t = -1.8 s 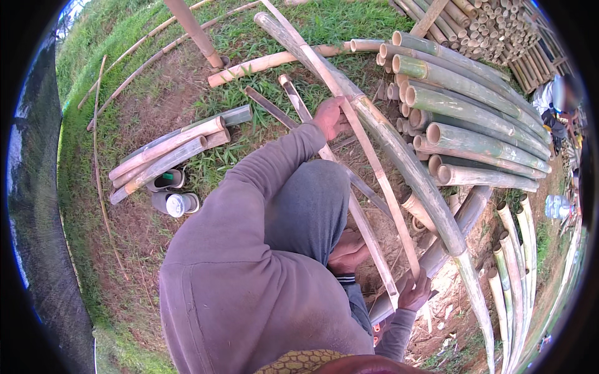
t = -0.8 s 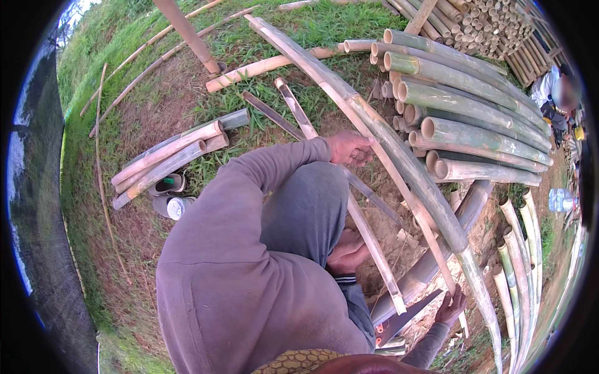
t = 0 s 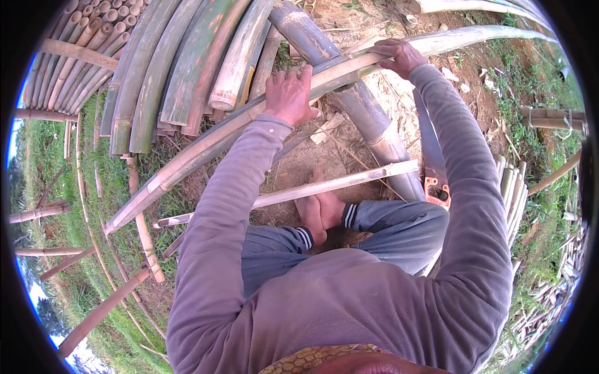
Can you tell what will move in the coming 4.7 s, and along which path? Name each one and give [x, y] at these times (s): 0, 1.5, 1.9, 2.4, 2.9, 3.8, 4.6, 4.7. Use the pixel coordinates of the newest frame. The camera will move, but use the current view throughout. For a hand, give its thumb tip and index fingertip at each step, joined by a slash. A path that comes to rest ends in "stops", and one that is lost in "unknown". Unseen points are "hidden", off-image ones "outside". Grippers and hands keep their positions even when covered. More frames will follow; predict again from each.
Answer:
long thin bamboo strip: [245, 115] [253, 119] [271, 102] [268, 103] [268, 96] [261, 99] [268, 108] [268, 109]
hand saw with orange handle: [431, 154] [429, 133] [428, 153] [447, 150] [445, 150] [427, 144] [460, 154] [464, 152]
left hand: [308, 106]/[305, 67] [317, 105]/[314, 72] [344, 93]/[341, 59] [355, 88]/[349, 48] [351, 80]/[344, 48] [350, 78]/[344, 51] [354, 76]/[357, 58] [353, 83]/[359, 69]
right hand: [380, 65]/[370, 48] [412, 150]/[415, 143] [430, 205]/[430, 198] [454, 191]/[459, 183] [466, 211]/[468, 193] [455, 201]/[455, 182] [485, 218]/[477, 199] [484, 218]/[479, 201]

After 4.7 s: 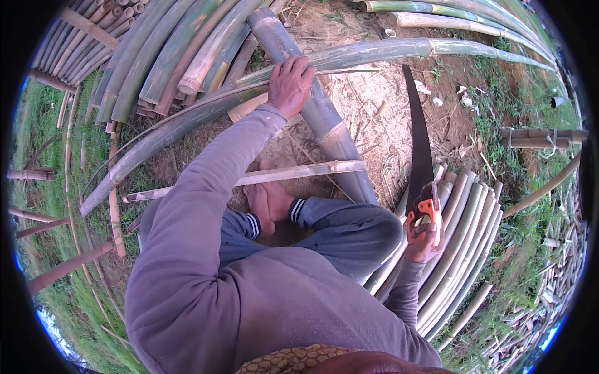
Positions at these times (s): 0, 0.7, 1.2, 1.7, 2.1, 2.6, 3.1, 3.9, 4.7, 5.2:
long thin bamboo strip: [221, 95] [217, 116] [214, 155] [213, 173] stops
long green bamboo pole: [320, 61] [320, 61] [320, 61] [297, 59] [286, 64] [285, 64] [282, 66] [279, 67] [265, 69] [254, 71]
hand saw with orange handle: [421, 157] [409, 140] [419, 139] [392, 118] [355, 106] [340, 98] [337, 99] [339, 110] [313, 54] [328, 86]
left hand: [306, 81]/[312, 68] [296, 103]/[310, 87] [311, 150]/[320, 120] [270, 88]/[265, 68] [250, 98]/[248, 74] [304, 58]/[291, 55] [308, 59]/[289, 57] [309, 60]/[289, 54] [247, 99]/[245, 76] [247, 100]/[247, 76]
right hand: [436, 224]/[434, 207] [426, 202]/[428, 185] [431, 193]/[436, 183] [413, 175]/[417, 159] [380, 156]/[385, 142] [360, 148]/[371, 133] [355, 148]/[367, 133] [358, 162]/[371, 146] [333, 76]/[342, 64] [353, 129]/[362, 116]

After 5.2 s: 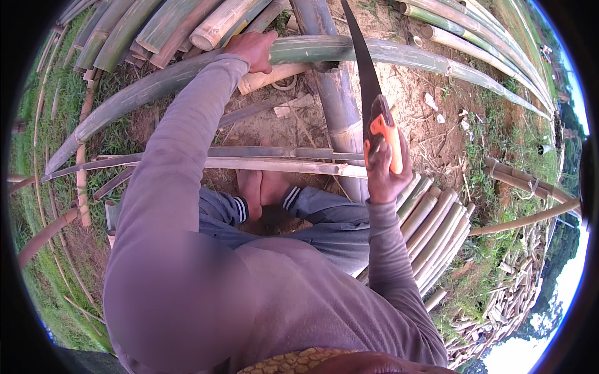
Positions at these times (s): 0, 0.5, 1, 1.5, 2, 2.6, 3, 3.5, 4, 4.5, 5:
hand saw with orange handle: [370, 86] [374, 126] [376, 134] [366, 55] [374, 86] [372, 86] [360, 46] [381, 116] [394, 142] [382, 123] [375, 103]
left hand: [263, 69]/[268, 42] [262, 68]/[269, 40] [260, 69]/[270, 37] [269, 67]/[272, 40] [268, 72]/[275, 47] [269, 72]/[276, 44] [268, 71]/[275, 41] [273, 75]/[280, 49] [285, 66]/[289, 44] [283, 68]/[285, 45] [284, 64]/[288, 38]
right hand: [386, 140]/[392, 127] [388, 196]/[395, 170] [388, 198]/[398, 176] [378, 99]/[388, 85] [392, 140]/[397, 131] [387, 140]/[388, 137] [371, 80]/[377, 81] [393, 181]/[401, 168] [408, 210]/[414, 190] [397, 183]/[406, 166] [384, 153]/[393, 143]

